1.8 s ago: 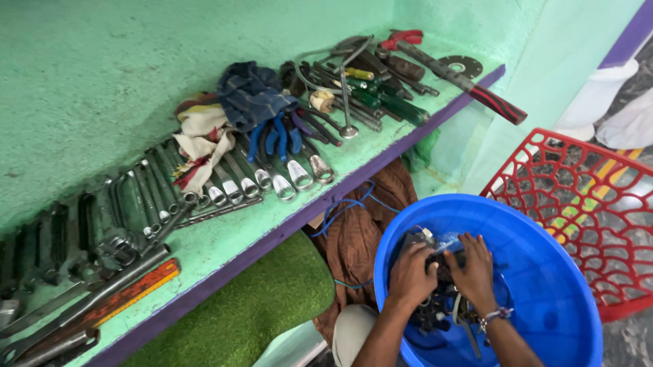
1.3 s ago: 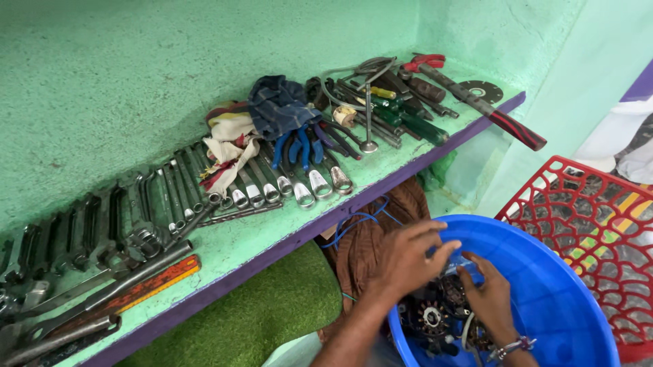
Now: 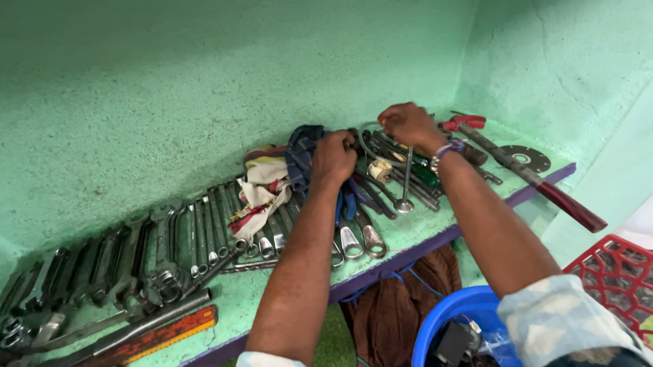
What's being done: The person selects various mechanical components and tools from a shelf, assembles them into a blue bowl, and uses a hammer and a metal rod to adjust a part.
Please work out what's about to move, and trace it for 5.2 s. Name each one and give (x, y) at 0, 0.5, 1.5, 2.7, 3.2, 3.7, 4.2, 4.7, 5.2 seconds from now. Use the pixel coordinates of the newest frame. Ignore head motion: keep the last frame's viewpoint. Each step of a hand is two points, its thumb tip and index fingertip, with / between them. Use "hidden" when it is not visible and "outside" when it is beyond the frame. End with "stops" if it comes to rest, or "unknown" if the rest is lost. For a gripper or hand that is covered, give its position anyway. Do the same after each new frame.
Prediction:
small black round part: hidden hidden hidden (487, 177) (490, 273) (494, 340) (494, 365) hidden hidden
left hand: (348, 149)/(351, 139) (343, 151)/(347, 144) (347, 153)/(349, 148) (392, 131)/(393, 125) (480, 292)/(470, 257) (496, 351)/(489, 324) (481, 357)/(478, 344) (479, 354)/(478, 346) (444, 285)/(446, 276)
right hand: (393, 126)/(382, 118) (371, 147)/(369, 135) (367, 140)/(363, 127) (504, 181)/(509, 174) (501, 289)/(524, 265) (508, 366)/(525, 332) outside/(506, 359) outside/(497, 361) (464, 293)/(462, 278)

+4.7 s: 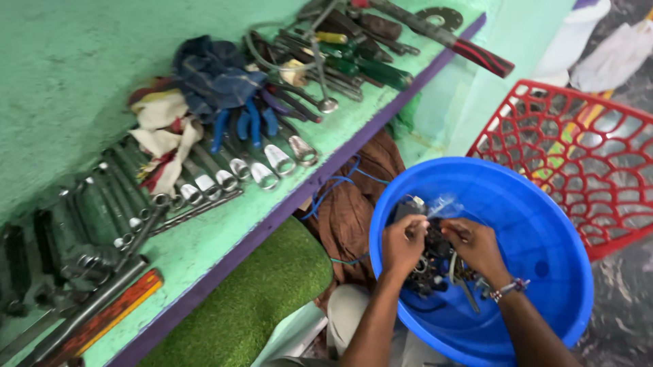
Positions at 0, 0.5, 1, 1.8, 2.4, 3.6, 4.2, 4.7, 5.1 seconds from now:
steel engine valve: (321, 79) (321, 79) (321, 68) (420, 148) (465, 192) (461, 212) (462, 228) stops
left hand: (426, 224)/(425, 217) (373, 173)/(374, 163) (315, 101)/(305, 69) (429, 176)/(416, 156) (472, 210)/(476, 206) (451, 205)/(456, 194) (415, 168)/(421, 154) (273, 75)/(270, 68) (269, 73)/(271, 36)
right hand: (445, 230)/(444, 223) (399, 175)/(396, 162) (325, 79)/(322, 60) (424, 149)/(427, 134) (468, 187)/(469, 174) (462, 195)/(458, 188) (425, 162)/(422, 151) (294, 82)/(288, 75) (289, 80)/(288, 62)

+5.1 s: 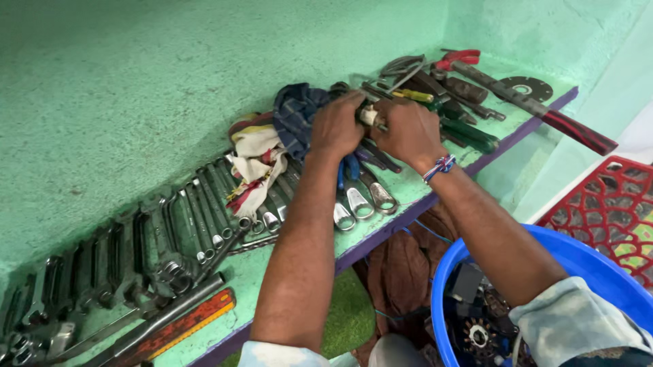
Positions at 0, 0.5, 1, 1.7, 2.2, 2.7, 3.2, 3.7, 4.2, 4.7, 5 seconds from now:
cream fuel filter with black hose: (368, 116) (374, 119) (390, 97) (383, 102) (377, 94) (376, 95) (373, 95) (438, 109) (554, 267) (636, 333) (641, 323)
left hand: (356, 120)/(365, 90) (344, 112)/(344, 95) (359, 103)/(354, 79) (362, 101)/(359, 94) (357, 96)/(358, 78) (356, 95)/(354, 81) (348, 87)/(346, 74) (408, 103)/(409, 75) (522, 241)/(526, 222) (577, 298)/(587, 282) (571, 298)/(574, 276)
right hand: (376, 129)/(377, 114) (365, 131)/(369, 108) (372, 106)/(388, 70) (370, 103)/(386, 75) (370, 106)/(377, 79) (374, 106)/(376, 78) (376, 100)/(367, 76) (433, 113)/(440, 85) (550, 277)/(547, 240) (594, 317)/(638, 316) (619, 312)/outside

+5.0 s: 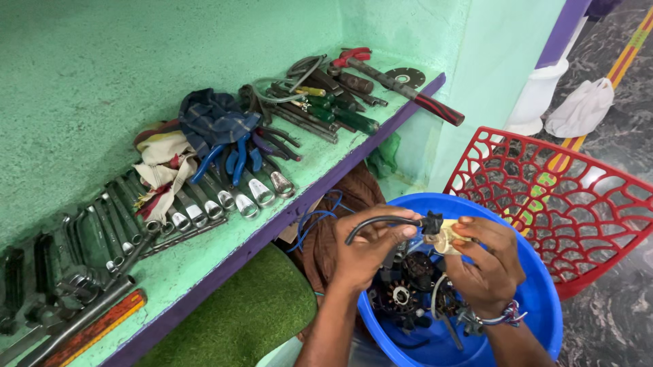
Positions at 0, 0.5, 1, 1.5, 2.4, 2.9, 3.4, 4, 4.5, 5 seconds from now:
cream fuel filter with black hose: (444, 234) (435, 231) (426, 261) (423, 264) (421, 269) stops
clear plastic tube: (265, 97) (265, 97) (265, 97) (265, 97) (265, 97) (265, 97) (265, 97) (265, 97) (263, 76) (275, 62)
curved metal brake shoe: (250, 100) (250, 100) (250, 100) (250, 100) (250, 100) (250, 100) (250, 100) (250, 100) (241, 108) (238, 83)
blue checked rag: (215, 120) (215, 120) (215, 120) (215, 120) (215, 120) (215, 120) (201, 130) (169, 132) (175, 135) (175, 135)
white rag with red and yellow stripes: (163, 168) (163, 168) (163, 168) (163, 168) (163, 168) (163, 168) (163, 168) (150, 186) stops
left hand: (413, 231)/(412, 213) (396, 219)/(392, 202) (406, 260)/(405, 238) (399, 261)/(401, 252) (364, 241)/(357, 234) (302, 136)/(297, 133) (254, 134)/(247, 132) (212, 128)/(207, 126) (214, 117)/(217, 105) (220, 110)/(219, 102)
right hand: (447, 235)/(462, 241) (430, 239)/(444, 224) (422, 272)/(424, 254) (429, 266)/(427, 258) (410, 229)/(407, 223) (337, 182)/(331, 171) (273, 210)/(269, 202) (271, 113)/(262, 112) (235, 116)/(246, 103) (244, 85)/(244, 78)

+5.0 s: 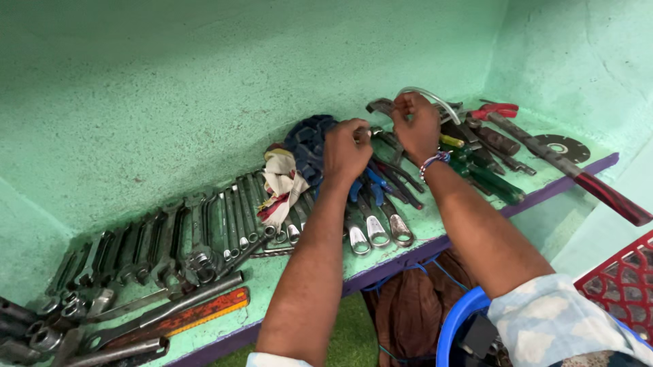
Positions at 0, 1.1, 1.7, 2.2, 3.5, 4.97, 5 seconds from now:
clear plastic tube: (428, 95) (415, 73) (373, 81) (420, 76) outside outside outside
curved metal brake shoe: (382, 107) (364, 113) (371, 108) (427, 127) (490, 329) hidden hidden
left hand: (365, 133)/(366, 125) (373, 127)/(369, 119) (384, 124)/(372, 111) (435, 154)/(430, 120) (509, 352)/(504, 327) outside/(533, 363) outside/(534, 364)
right hand: (393, 112)/(396, 105) (412, 88)/(399, 92) (393, 106)/(385, 86) (433, 140)/(450, 106) (537, 358)/(531, 337) outside/(536, 356) outside/(537, 356)

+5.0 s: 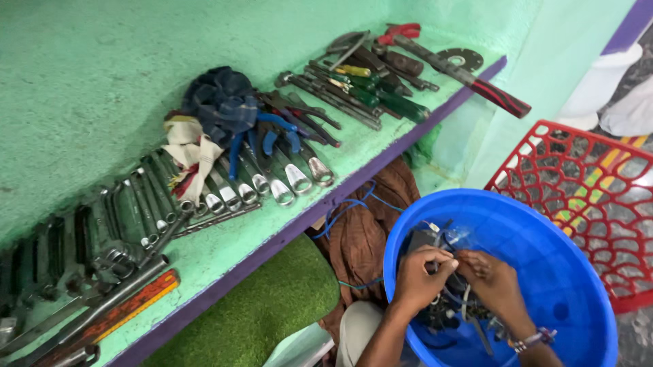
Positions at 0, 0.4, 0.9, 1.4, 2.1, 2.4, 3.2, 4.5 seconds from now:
steel ball bearing: hidden hidden hidden hidden (376, 47) (371, 40) (410, 54) (465, 234)
small dark metal part: hidden hidden hidden hidden hidden hidden (378, 68) (420, 242)
left hand: (455, 263)/(451, 262) (431, 220)/(424, 222) (389, 97)/(372, 75) (384, 83)/(360, 72) (367, 79)/(360, 64) (373, 79)/(353, 52) (381, 74)/(377, 48) (422, 249)/(416, 231)
right hand: (460, 267)/(461, 256) (461, 246)/(460, 236) (434, 180)/(429, 164) (390, 52)/(384, 41) (376, 49)/(370, 27) (383, 35)/(374, 18) (426, 46)/(404, 37) (482, 226)/(466, 230)

